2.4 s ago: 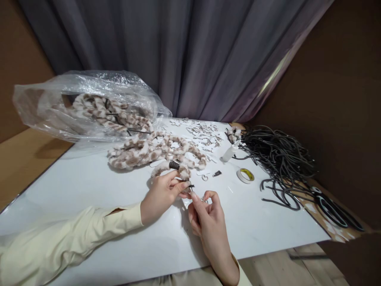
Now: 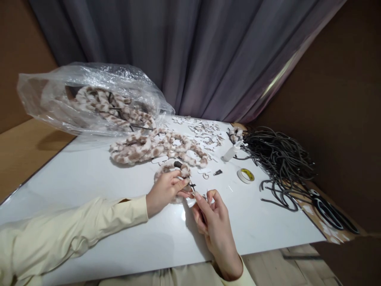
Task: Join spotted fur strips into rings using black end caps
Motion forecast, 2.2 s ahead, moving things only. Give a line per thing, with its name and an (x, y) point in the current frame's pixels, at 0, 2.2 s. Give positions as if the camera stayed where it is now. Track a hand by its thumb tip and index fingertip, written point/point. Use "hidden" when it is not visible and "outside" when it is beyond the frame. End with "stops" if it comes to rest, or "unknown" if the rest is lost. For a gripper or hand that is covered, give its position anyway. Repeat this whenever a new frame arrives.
small pink thread snips: (199, 197) (249, 198)
large black-handled scissors: (326, 211) outside
right hand: (198, 192)/(209, 204) outside

